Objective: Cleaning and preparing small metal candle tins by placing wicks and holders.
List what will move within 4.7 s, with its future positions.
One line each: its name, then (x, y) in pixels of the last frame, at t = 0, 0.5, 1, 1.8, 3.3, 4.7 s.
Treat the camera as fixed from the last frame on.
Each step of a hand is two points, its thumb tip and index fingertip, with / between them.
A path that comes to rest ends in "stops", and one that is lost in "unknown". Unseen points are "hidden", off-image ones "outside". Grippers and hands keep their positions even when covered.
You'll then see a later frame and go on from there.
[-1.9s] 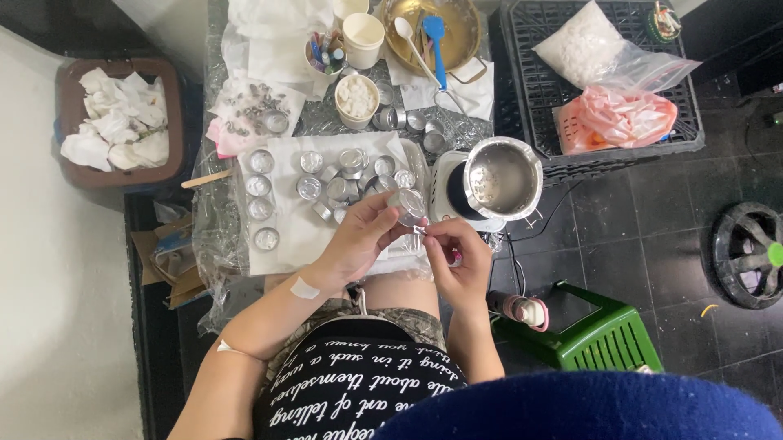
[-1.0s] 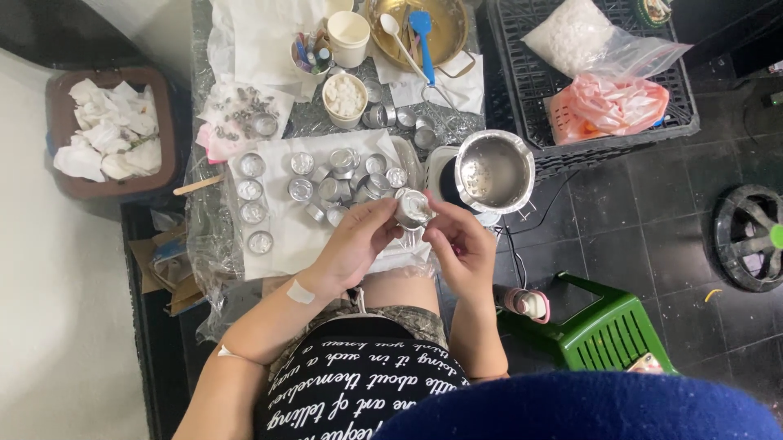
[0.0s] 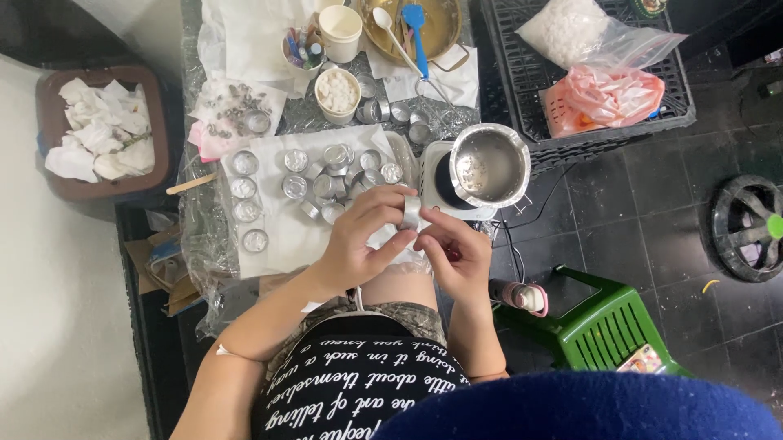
small metal candle tin: (411, 211) (414, 224) (417, 222) (423, 230) (414, 197) (396, 207)
tiny metal wick holder: hidden hidden hidden hidden (525, 170) (508, 168)
left hand: (413, 231)/(403, 223) (417, 248)/(406, 235) (417, 244)/(409, 236) (419, 250)/(408, 247) (396, 196)/(403, 199) (394, 235)/(393, 223)
right hand: (423, 237)/(426, 211) (426, 242)/(431, 219) (431, 241)/(434, 222) (433, 246)/(436, 230) (513, 170)/(518, 163) (507, 172)/(512, 170)

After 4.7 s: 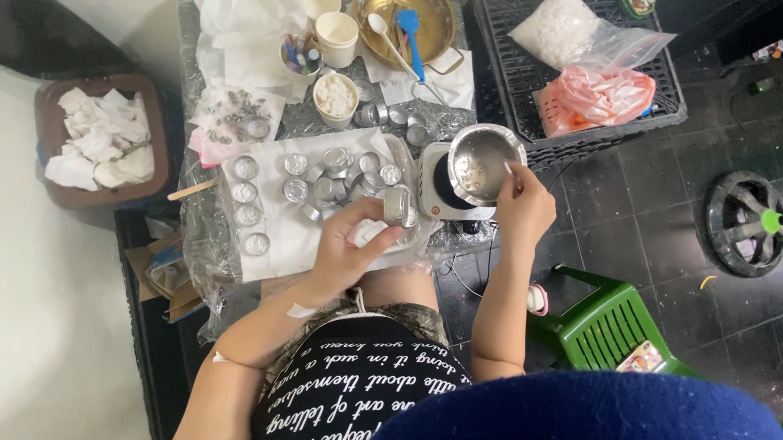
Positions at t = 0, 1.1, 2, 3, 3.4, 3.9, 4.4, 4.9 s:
small metal candle tin: (245, 192) (249, 195) (339, 197) (354, 204) (362, 202) (376, 193) (387, 180) (393, 191)
tiny metal wick holder: (507, 167) (505, 177) (405, 210) (404, 212) (392, 221) (392, 214) (399, 205) (408, 210)
left hand: (396, 233)/(395, 221) (257, 211)/(252, 205) (327, 195)/(358, 168) (358, 221)/(367, 185) (342, 200)/(377, 184) (374, 200)/(385, 193) (385, 207)/(385, 205) (402, 213)/(394, 202)
right hand: (506, 172)/(510, 169) (502, 185)/(501, 175) (413, 218)/(411, 200) (413, 219)/(414, 210) (404, 226)/(402, 216) (397, 222)/(396, 204) (404, 211)/(403, 193) (412, 220)/(412, 199)

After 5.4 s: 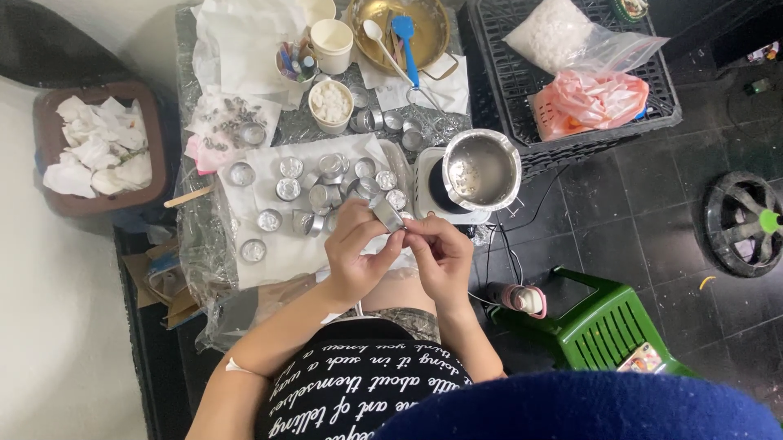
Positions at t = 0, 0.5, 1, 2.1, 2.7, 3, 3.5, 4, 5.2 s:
small metal candle tin: (387, 214) (394, 213) (405, 208) (428, 217) (424, 217) (428, 216) hidden hidden hidden
small metal candle tin: (268, 220) (268, 220) (268, 220) (268, 220) (268, 220) (268, 220) (261, 216) (271, 220) (310, 203)
tiny metal wick holder: (405, 227) (408, 227) (422, 227) (439, 234) (468, 204) (482, 190) (502, 169) (506, 173) hidden
left hand: (401, 230)/(389, 227) (404, 229)/(394, 230) (414, 229)/(406, 224) (434, 233)/(429, 225) (436, 233)/(431, 224) (433, 231)/(423, 225) (275, 211)/(260, 204) (272, 210)/(264, 192) (305, 225)/(304, 215)
right hand: (408, 236)/(407, 225) (413, 231)/(413, 221) (424, 236)/(426, 218) (444, 241)/(444, 225) (441, 238)/(440, 226) (446, 231)/(445, 221) (508, 182)/(508, 172) (509, 181)/(510, 173) (472, 199)/(472, 182)

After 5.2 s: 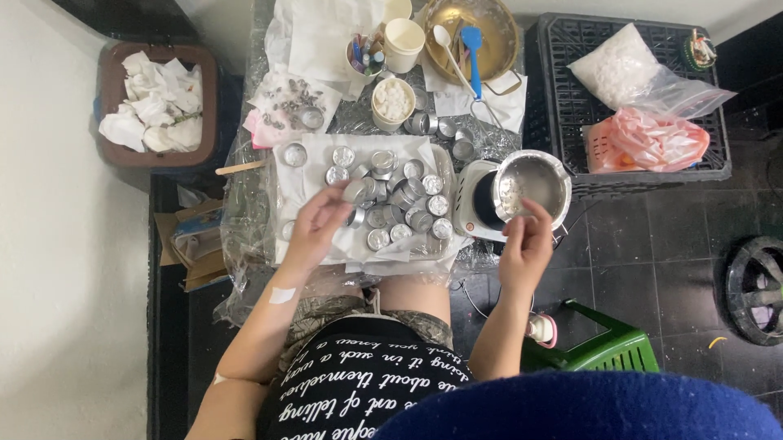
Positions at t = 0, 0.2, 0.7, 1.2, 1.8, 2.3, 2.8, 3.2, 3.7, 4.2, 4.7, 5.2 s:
small metal candle tin: (357, 192) (384, 201) (469, 189) (556, 206) (564, 209) (565, 217) (554, 194) (549, 196) (556, 216) (551, 218) (556, 219) (557, 218)
left hand: (350, 212)/(350, 201) (362, 203)/(376, 194) (447, 194)/(453, 186) (533, 222)/(528, 209) (527, 223)/(543, 210) (517, 207)/(513, 200) (523, 190)/(528, 194) (517, 185)/(527, 190) (529, 205)/(537, 201) (535, 206)/(533, 204) (514, 207)/(543, 189) (530, 234)/(548, 200)
right hand: (516, 218)/(519, 202) (470, 224)/(471, 211) (487, 225)/(489, 215) (538, 214)/(547, 196) (540, 223)/(563, 197) (529, 219)/(555, 197) (564, 219)/(566, 210) (542, 210)/(546, 221) (540, 213)/(546, 200) (549, 219)/(544, 207) (560, 220)/(543, 208) (548, 225)/(543, 215)

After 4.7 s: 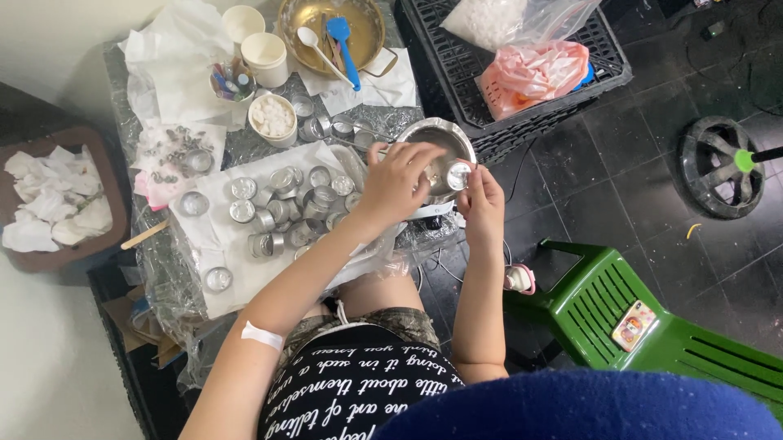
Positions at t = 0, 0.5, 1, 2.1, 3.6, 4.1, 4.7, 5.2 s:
small metal candle tin: (459, 176) (453, 177) (445, 159) (445, 168) (444, 178) (436, 167) (266, 223) hidden
tiny metal wick holder: hidden hidden (453, 181) (468, 169) hidden hidden hidden hidden
left hand: (424, 177)/(441, 150) (445, 198)/(449, 159) (430, 172)/(441, 167) (440, 185)/(435, 173) (421, 166)/(426, 154) (438, 181)/(432, 151) (291, 232)/(271, 210) (205, 226)/(197, 223)
right hand: (475, 170)/(458, 165) (467, 179)/(459, 172) (459, 189)/(462, 184) (468, 176)/(468, 163) (432, 192)/(450, 187) (435, 190)/(450, 195) (459, 172)/(467, 157) (454, 173)/(454, 158)

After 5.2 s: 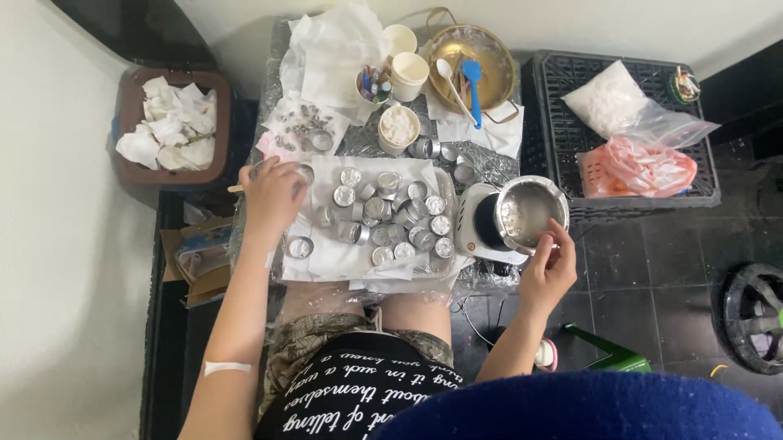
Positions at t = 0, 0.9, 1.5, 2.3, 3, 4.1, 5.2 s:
small metal candle tin: (302, 175) (413, 219) (511, 225) (536, 227) (535, 218) (530, 212) (543, 224)
tiny metal wick holder: hidden (431, 249) (505, 238) (527, 242) hidden (544, 234) (531, 237)
left hand: (305, 190)/(300, 184) (397, 224)/(413, 222) (492, 229)/(509, 215) (522, 244)/(529, 233) (511, 225)/(523, 221) (506, 211)/(519, 209) (515, 230)/(520, 230)
right hand: (547, 235)/(552, 223) (444, 253)/(447, 243) (505, 244)/(514, 239) (524, 247)/(531, 244) (551, 238)/(555, 243) (547, 246)/(553, 241) (536, 241)/(542, 238)

